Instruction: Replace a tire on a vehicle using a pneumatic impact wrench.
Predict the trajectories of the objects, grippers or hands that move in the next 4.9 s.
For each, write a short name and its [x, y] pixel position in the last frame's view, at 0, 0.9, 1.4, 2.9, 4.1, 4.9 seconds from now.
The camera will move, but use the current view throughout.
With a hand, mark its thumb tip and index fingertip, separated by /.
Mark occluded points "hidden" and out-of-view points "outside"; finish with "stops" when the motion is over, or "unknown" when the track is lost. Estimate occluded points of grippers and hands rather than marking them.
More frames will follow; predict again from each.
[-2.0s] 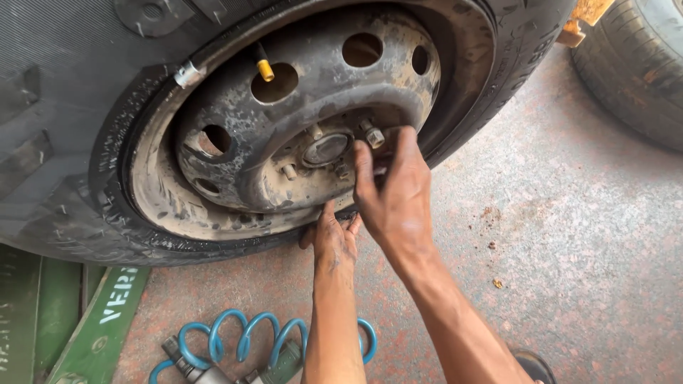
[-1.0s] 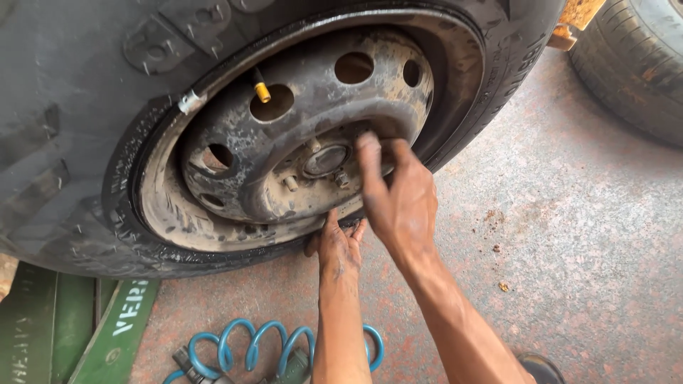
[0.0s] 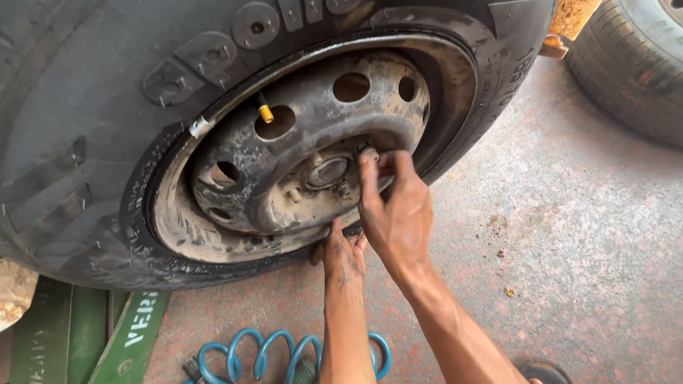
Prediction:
steel lug nut: [370, 154] [364, 157] [367, 159] [376, 113] stops
steel lug nut: hidden hidden hidden hidden outside [324, 167]
left hand: [339, 212]/[324, 241] [336, 217]/[323, 245] [333, 215]/[320, 238] [328, 236]/[328, 208] [314, 205]/[310, 223] [226, 114]/[66, 17]
right hand: [372, 150]/[369, 176] [367, 150]/[366, 170] [358, 161]/[367, 178] [365, 179]/[346, 195] [351, 364]/[346, 362] [315, 177]/[333, 154]

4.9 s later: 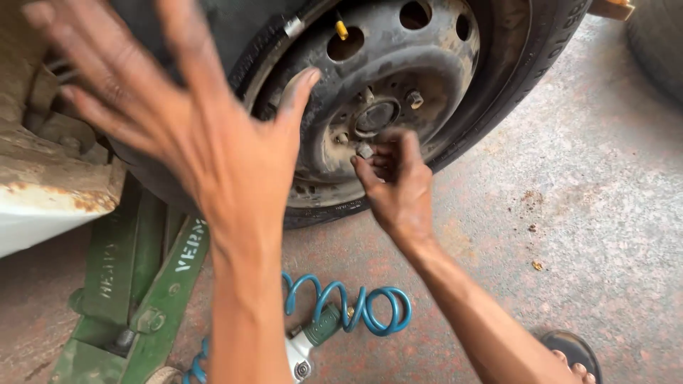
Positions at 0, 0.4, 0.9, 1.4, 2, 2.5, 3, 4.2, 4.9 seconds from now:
steel lug nut: [364, 150] [347, 156] [345, 146] [344, 148] [342, 151] [360, 141] hidden hidden [363, 134]
left hand: [286, 102]/[167, 21] [293, 68]/outside [292, 35]/outside [292, 46]/outside [288, 46]/outside [295, 64]/outside unknown
right hand: [356, 161]/[373, 139] [341, 161]/[353, 155] [357, 135]/[335, 158] [353, 144]/[336, 162] [351, 144]/[331, 179] [365, 139]/[348, 169] [360, 119]/[342, 151] [358, 123]/[358, 154] [364, 123]/[362, 145]

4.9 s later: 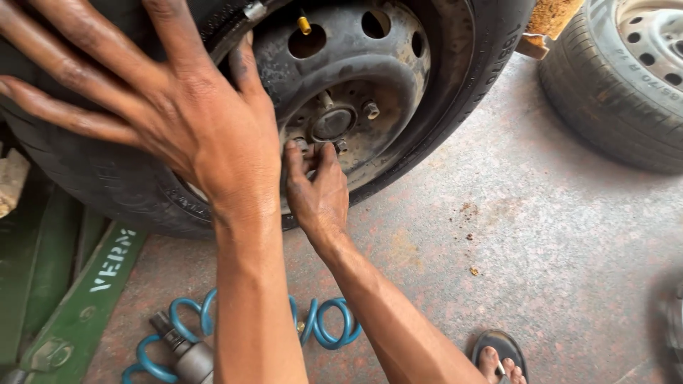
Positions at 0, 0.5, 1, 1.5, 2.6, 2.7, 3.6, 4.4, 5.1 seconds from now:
silver pneumatic impact wrench: [198, 366] [198, 366] [198, 366] [198, 366] [198, 366] [198, 366] outside outside outside
blue coiled air hose: [187, 315] [187, 315] [187, 315] [187, 315] [187, 315] [187, 315] [187, 315] outside outside
steel lug nut: [301, 145] [295, 153] [283, 154] [270, 155] stops
steel lug nut: outside outside outside hidden hidden [308, 110] hidden [280, 148] [302, 117]
left hand: [248, 65]/outside [246, 53]/[164, 4] [231, 90]/[169, 57] [241, 57]/outside [237, 142]/[199, 112] [226, 182]/[189, 173] [215, 365]/outside outside outside/[158, 376]
right hand: [302, 133]/[299, 158] [306, 141]/[300, 174] [328, 338]/[332, 327] [314, 258]/[313, 253] [320, 100]/[323, 132] [306, 110]/[328, 116] [305, 127]/[326, 119] [278, 136]/[298, 147] [288, 122]/[310, 126]

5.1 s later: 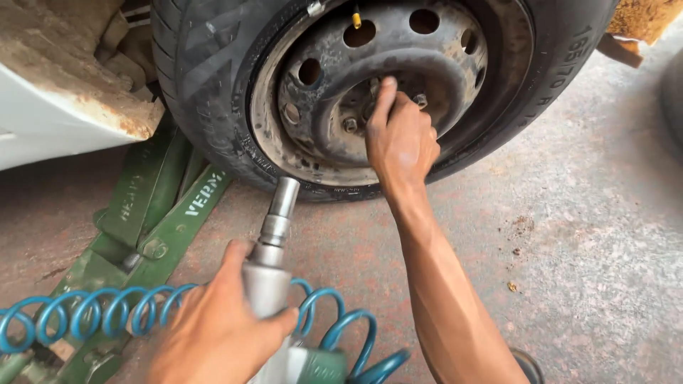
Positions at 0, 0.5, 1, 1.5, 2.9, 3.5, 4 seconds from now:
silver pneumatic impact wrench: [272, 331] [320, 266] [340, 248] [342, 247] [368, 229] [387, 248] [385, 229]
blue coiled air hose: [149, 307] [210, 232] [217, 222] [228, 222] [202, 274] [207, 273] [211, 272]
steel lug nut: [377, 85] [372, 70] [365, 67] [377, 90] stops
left hand: [286, 330]/[243, 255] [342, 239]/[303, 211] [362, 219]/[333, 208] [359, 209]/[324, 191] [335, 146]/[344, 156] [394, 157]/[389, 167] [386, 148]/[386, 160]
right hand: [371, 93]/[394, 102] [389, 72]/[392, 97] [390, 78]/[399, 104] [388, 286]/[365, 223] [379, 275]/[408, 214] [377, 287]/[385, 269] [381, 263]/[393, 247]

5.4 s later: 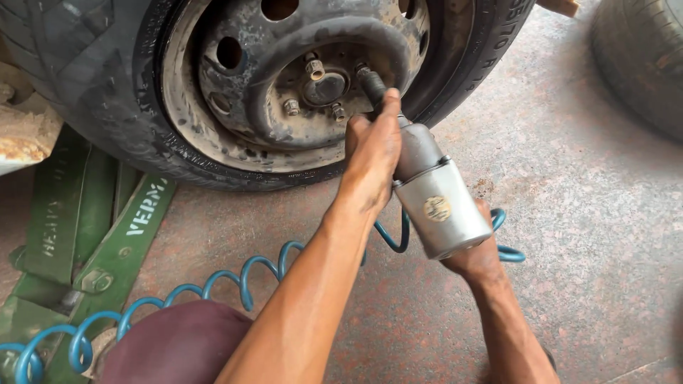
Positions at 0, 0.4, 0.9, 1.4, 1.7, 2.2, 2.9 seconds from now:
silver pneumatic impact wrench: [431, 190] [416, 187] [395, 208] [360, 198] [351, 203] [354, 207] [354, 209]
blue coiled air hose: [208, 288] [218, 280] [196, 289] [177, 298] [179, 283] [181, 289] [179, 290]
steel lug nut: [363, 71] [368, 66] [376, 60] stops
left hand: [392, 91]/[398, 113] [395, 81]/[396, 98] [336, 105]/[370, 121] [320, 102]/[331, 121] [312, 106]/[335, 128] [316, 103]/[323, 123] [323, 107]/[329, 130]
right hand: [415, 220]/[419, 211] [415, 217]/[424, 211] [396, 236]/[400, 208] [369, 228]/[376, 194] [365, 225]/[373, 200] [362, 224]/[368, 197] [360, 232]/[367, 211]

